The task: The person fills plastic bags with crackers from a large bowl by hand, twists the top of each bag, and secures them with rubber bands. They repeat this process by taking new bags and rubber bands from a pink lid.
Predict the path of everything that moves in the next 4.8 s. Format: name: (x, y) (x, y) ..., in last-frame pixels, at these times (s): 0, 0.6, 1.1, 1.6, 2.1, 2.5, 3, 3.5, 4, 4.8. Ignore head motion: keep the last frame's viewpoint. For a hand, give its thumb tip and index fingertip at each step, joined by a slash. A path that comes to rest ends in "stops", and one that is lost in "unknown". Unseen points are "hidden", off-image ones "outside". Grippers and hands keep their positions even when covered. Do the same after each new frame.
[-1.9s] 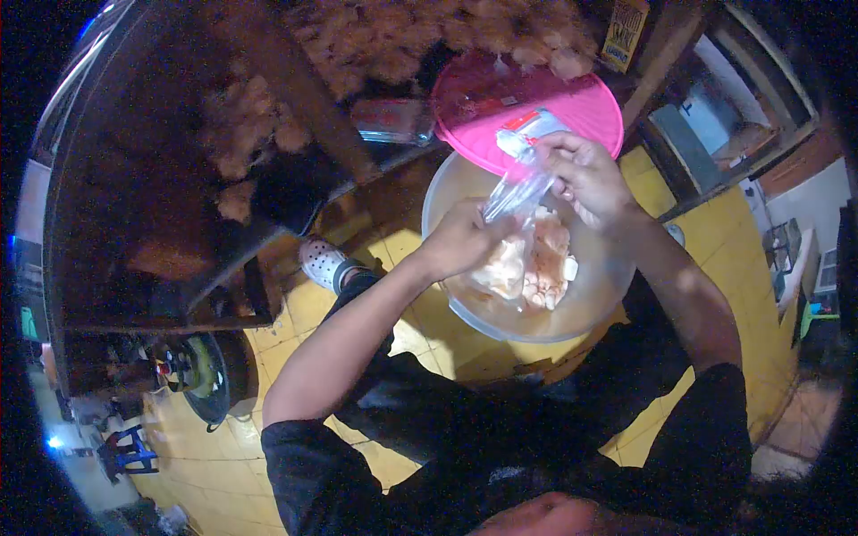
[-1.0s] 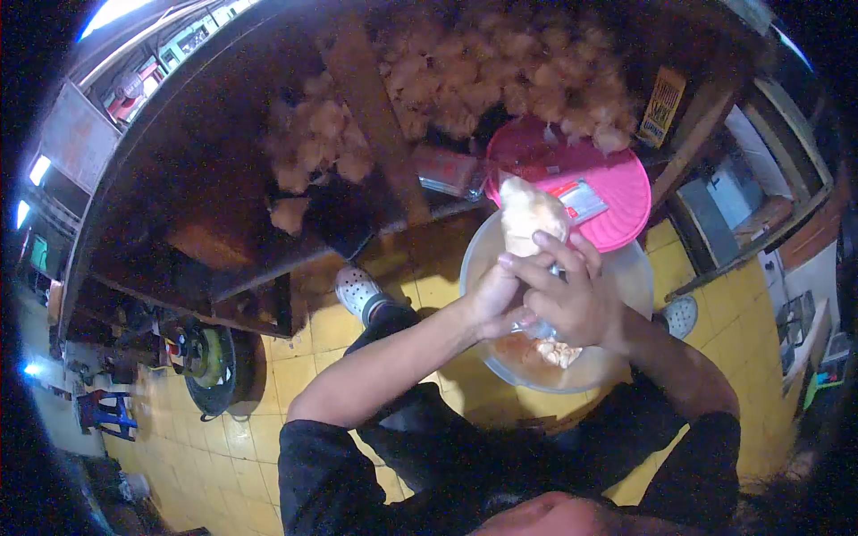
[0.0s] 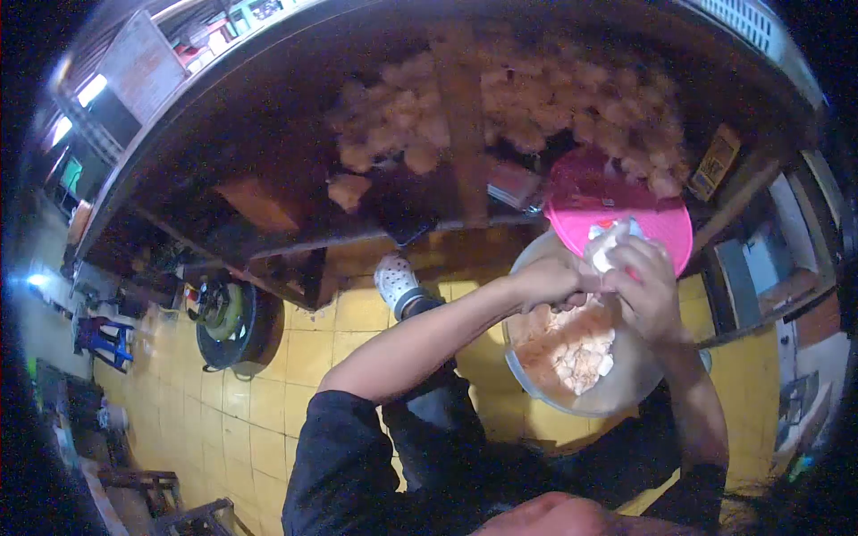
clear plastic bag of crackers: (607, 251) (610, 280) (609, 272) (607, 305) (606, 281) (601, 295) (596, 289) (601, 290) (602, 288) (609, 289)
left hand: (606, 277)/(596, 291) (626, 252)/(614, 242) (615, 245)/(613, 238) (610, 257)/(611, 249) (608, 268)/(604, 252) (605, 284)/(609, 258) (601, 265)/(602, 251) (611, 276)/(614, 258) (600, 264)/(596, 255) (616, 261)/(622, 249)
right hand: (613, 278)/(615, 272) (629, 235)/(632, 233) (618, 243)/(612, 225) (615, 262)/(612, 257) (618, 262)/(614, 244) (613, 274)/(610, 262) (614, 266)/(614, 257) (619, 269)/(620, 258) (616, 263)/(615, 257) (626, 253)/(617, 258)

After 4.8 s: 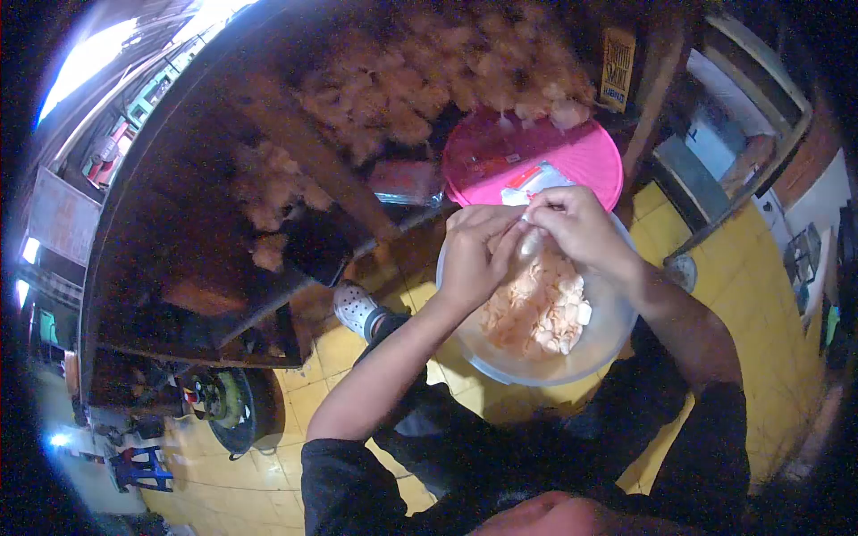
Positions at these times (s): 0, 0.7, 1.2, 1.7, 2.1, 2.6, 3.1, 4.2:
clear plastic bag of crackers: (527, 255) (528, 317) hidden hidden hidden hidden hidden hidden
clear plastic bag for crackers: hidden hidden hidden hidden hidden (543, 186) (548, 196) (490, 240)
left hand: (521, 224)/(523, 209) (523, 271)/(517, 273) (460, 188)/(445, 163) (501, 208)/(510, 188) (529, 204)/(535, 189) (534, 206)/(534, 191) (516, 196)/(522, 182) (510, 260)/(482, 252)
right hand: (532, 210)/(525, 219) (568, 201)/(559, 206) (565, 213)/(561, 199) (539, 207)/(542, 192) (561, 189)/(557, 185) (552, 196)/(549, 187) (579, 163)/(571, 166) (490, 235)/(492, 234)

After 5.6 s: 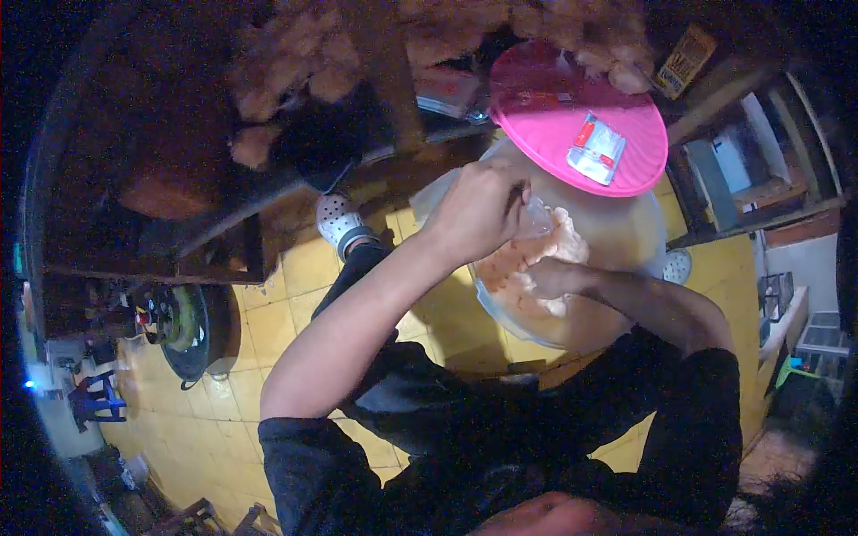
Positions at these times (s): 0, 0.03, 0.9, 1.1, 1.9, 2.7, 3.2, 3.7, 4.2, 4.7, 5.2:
clear plastic bag for crackers: (532, 218) (534, 219) (571, 233) (571, 230) (543, 216) (554, 217) (550, 228) (534, 206) (537, 209) (549, 209) (570, 222)
handful of crackers: (534, 281) (534, 284) (579, 229) (578, 222) (559, 207) (566, 218) (564, 196) hidden hidden hidden hidden
handful of crackers: hidden hidden hidden hidden hidden hidden hidden hidden hidden (533, 285) (597, 200)
left hand: (506, 197)/(519, 193) (509, 196)/(522, 192) (598, 246)/(604, 195) (589, 227)/(581, 186) (537, 201)/(538, 187) (545, 207)/(551, 201) (540, 197)/(553, 195) (517, 173)/(522, 185) (522, 191)/(522, 190) (533, 182)/(535, 187) (572, 184)/(570, 177)
right hand: (527, 290)/(525, 276) (527, 293)/(525, 283) (580, 194)/(567, 192) (579, 196)/(561, 194) (563, 218)/(549, 208) (567, 226)/(560, 205) (570, 195)/(559, 183) (551, 237)/(545, 224) (540, 296)/(553, 295) (541, 301)/(550, 298) (602, 199)/(577, 187)

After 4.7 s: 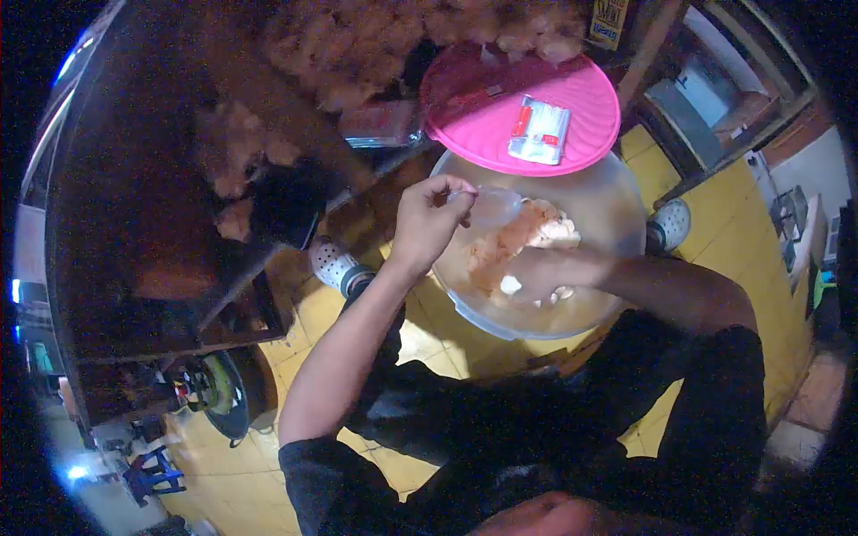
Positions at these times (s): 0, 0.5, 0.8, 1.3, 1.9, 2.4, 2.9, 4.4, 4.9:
clear plastic bag for crackers: (493, 209) (517, 217) (523, 217) (496, 210) (474, 209) (451, 200) (485, 208) (495, 214) (503, 215)
handful of crackers: (512, 284) (537, 186) (531, 196) (510, 195) hidden hidden hidden hidden hidden
handful of crackers: hidden hidden hidden hidden hidden (503, 300) (509, 174) (506, 212) hidden
left hand: (468, 189)/(474, 192) (502, 179)/(507, 171) (528, 203)/(516, 171) (484, 193)/(487, 170) (444, 192)/(458, 185) (419, 190)/(429, 180) (471, 212)/(474, 182) (470, 204)/(482, 187) (509, 194)/(507, 174)
right hand: (523, 298)/(533, 292) (538, 184)/(515, 179) (523, 204)/(517, 194) (515, 209)/(501, 173) (497, 236)/(500, 223) (507, 302)/(509, 302) (507, 185)/(503, 152) (511, 195)/(504, 190) (494, 197)/(483, 185)

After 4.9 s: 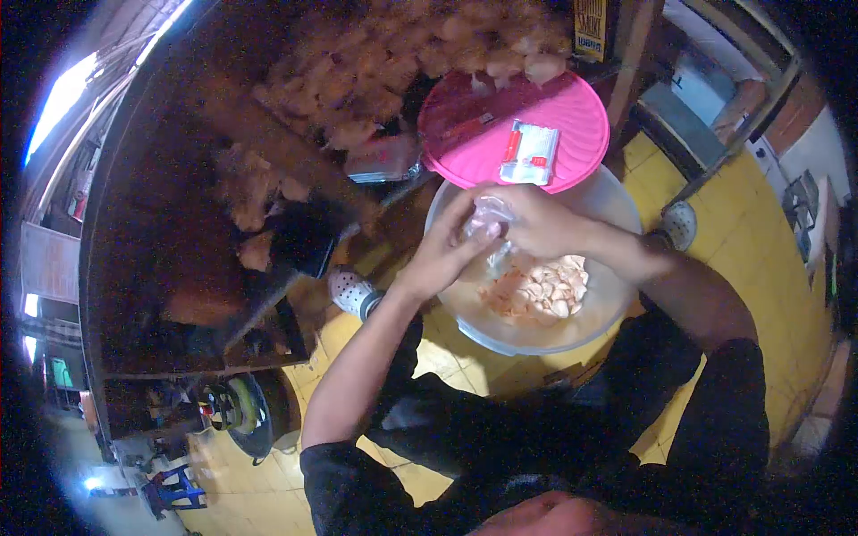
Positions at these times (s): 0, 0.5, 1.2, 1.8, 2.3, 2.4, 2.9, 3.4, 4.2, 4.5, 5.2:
clear plastic bag for crackers: (489, 239) (489, 263) (509, 251) (508, 260) (523, 192) (521, 192) (445, 188) (415, 168) (505, 219) (510, 211) (506, 186)
left hand: (493, 219)/(492, 200) (490, 242)/(504, 243) (502, 210)/(518, 208) (516, 241)/(525, 242) (510, 226)/(510, 226) (499, 213)/(521, 218) (474, 210)/(515, 205) (470, 183)/(477, 207) (482, 202)/(479, 205) (492, 194)/(484, 183) (496, 187)/(486, 175)
right hand: (479, 223)/(470, 212) (513, 152)/(507, 155) (490, 168)/(479, 208) (496, 158)/(470, 199) (525, 127)/(520, 165) (510, 178)/(502, 186) (492, 305)/(482, 269) (507, 153)/(504, 202) (506, 209)/(492, 196) (497, 170)/(497, 168) (493, 163)/(489, 154)

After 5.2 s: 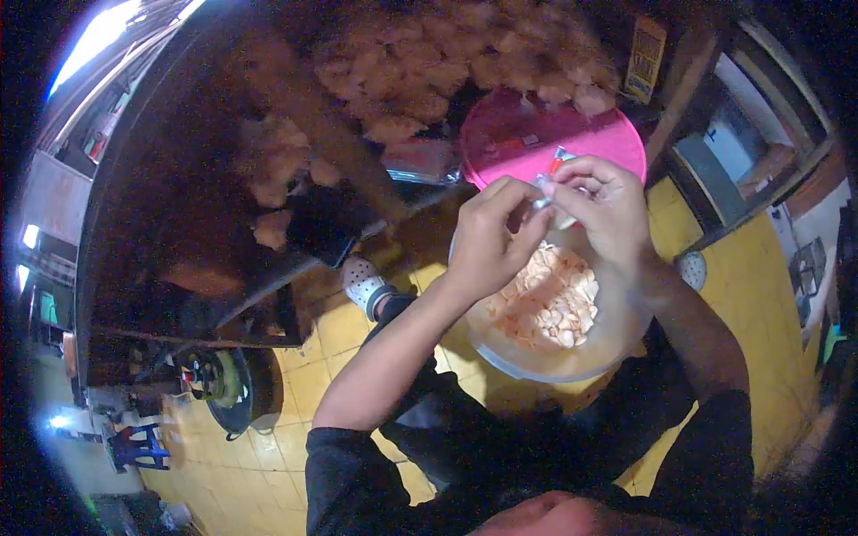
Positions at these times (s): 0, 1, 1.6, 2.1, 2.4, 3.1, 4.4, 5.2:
clear plastic bag for crackers: (556, 214) (551, 275) (546, 234) (545, 246) (542, 256) (538, 261) (558, 247) (502, 121)
red and white packet of plastic bags: (566, 163) (566, 163) (566, 163) (566, 163) (566, 163) (566, 163) (566, 163) (573, 185)
left hand: (546, 213)/(539, 200) (536, 225)/(536, 213) (545, 216)/(542, 206) (539, 233)/(534, 218) (539, 248)/(532, 228) (514, 216)/(512, 191) (552, 235)/(558, 208) (472, 163)/(466, 136)
right hand: (548, 190)/(545, 179) (554, 223)/(549, 217) (564, 207)/(562, 198) (552, 218)/(548, 205) (547, 235)/(547, 223) (539, 223)/(538, 211) (566, 209)/(559, 215) (588, 189)/(580, 178)

